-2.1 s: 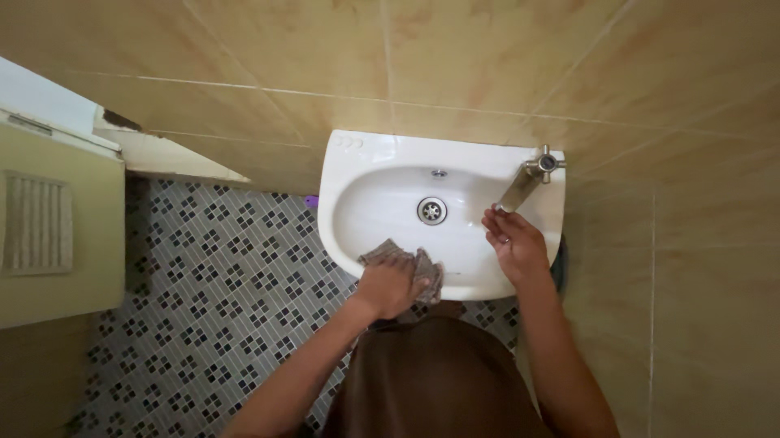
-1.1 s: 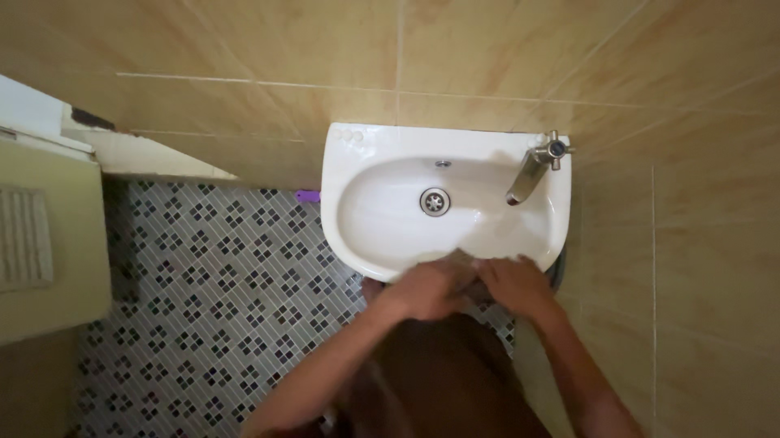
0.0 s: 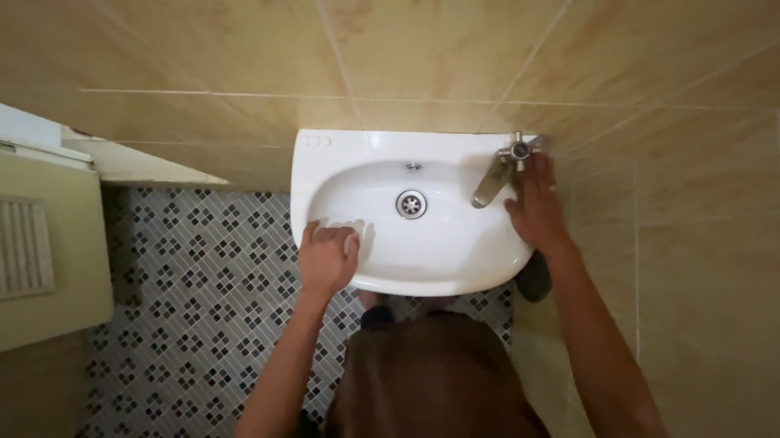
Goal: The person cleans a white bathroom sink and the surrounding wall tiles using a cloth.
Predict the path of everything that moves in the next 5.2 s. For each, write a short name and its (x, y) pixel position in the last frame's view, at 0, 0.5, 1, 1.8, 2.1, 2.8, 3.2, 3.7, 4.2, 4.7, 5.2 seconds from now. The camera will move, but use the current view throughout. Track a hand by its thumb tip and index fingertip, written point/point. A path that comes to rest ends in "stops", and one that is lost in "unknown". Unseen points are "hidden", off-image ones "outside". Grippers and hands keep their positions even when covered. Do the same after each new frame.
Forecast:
grey-brown checked cloth: (534, 168) (529, 160) (531, 152) (533, 181) (527, 211) (522, 210) (464, 214) (484, 220) (521, 240) (541, 215) (536, 158)
right hand: (508, 202)/(530, 156) (506, 202)/(530, 149) (508, 192)/(526, 141) (526, 198)/(521, 178) (511, 238)/(512, 222) (489, 227)/(488, 218) (430, 233)/(434, 202) (450, 244)/(449, 203) (478, 278)/(479, 257) (534, 214)/(548, 190) (539, 170)/(540, 148)

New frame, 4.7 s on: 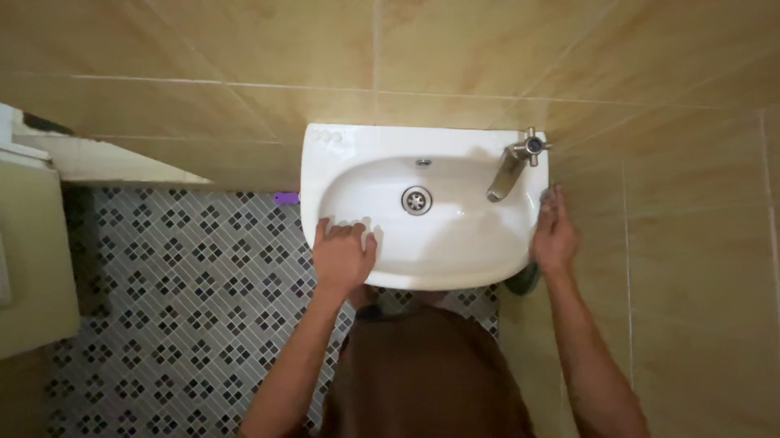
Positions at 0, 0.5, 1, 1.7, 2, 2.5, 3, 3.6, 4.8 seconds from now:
grey-brown checked cloth: (548, 209) (547, 154) (547, 156) (517, 249) (442, 273) (380, 258) (408, 267) (375, 257) (348, 247)
left hand: (370, 235)/(365, 227) (371, 236)/(364, 229) (371, 235)/(364, 228) (372, 238)/(365, 225) (379, 244)/(381, 235) (408, 275)/(389, 249) (426, 293)/(430, 272) (408, 275)/(382, 253) (381, 264)/(359, 237)
right hand: (542, 209)/(554, 185) (549, 166)/(550, 145) (555, 161)/(554, 148) (504, 278)/(509, 247) (412, 307)/(401, 268) (432, 280)/(431, 262) (486, 254)/(486, 247) (531, 165)/(558, 142) (535, 166)/(557, 140)

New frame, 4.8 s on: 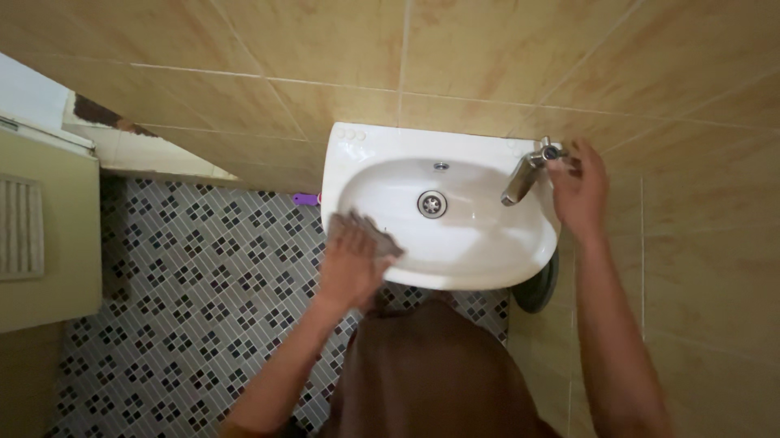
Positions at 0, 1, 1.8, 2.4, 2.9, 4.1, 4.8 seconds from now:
grey-brown checked cloth: (363, 237) (331, 199) (336, 191) (339, 179) (338, 177) (334, 186) (326, 211)
left hand: (393, 255)/(374, 230) (340, 211)/(306, 183) (367, 214)/(334, 179) (362, 206)/(330, 164) (358, 210)/(329, 164) (358, 218)/(329, 176) (345, 227)/(332, 196)
right hand: (547, 169)/(569, 144) (531, 206)/(557, 181) (529, 206)/(556, 179) (529, 209)/(551, 187) (464, 194)/(501, 157) (478, 215)/(491, 225) (487, 235)/(490, 227)

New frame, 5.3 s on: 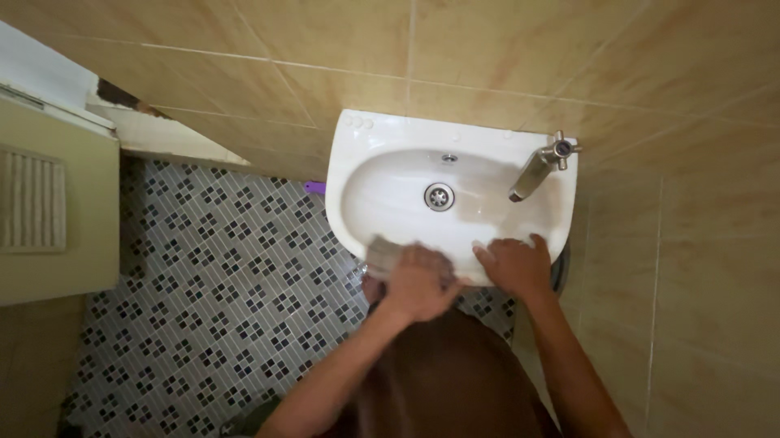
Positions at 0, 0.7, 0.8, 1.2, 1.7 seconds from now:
grey-brown checked cloth: (402, 260) (415, 255) (416, 257) (354, 226) (353, 244)
left hand: (459, 282)/(434, 269) (472, 274)/(466, 259) (476, 274)/(466, 250) (410, 251)/(395, 234) (406, 258)/(399, 274)
right hand: (481, 248)/(494, 256) (476, 256)/(489, 240) (474, 252)/(498, 223) (474, 241)/(491, 207) (437, 259)/(442, 257)

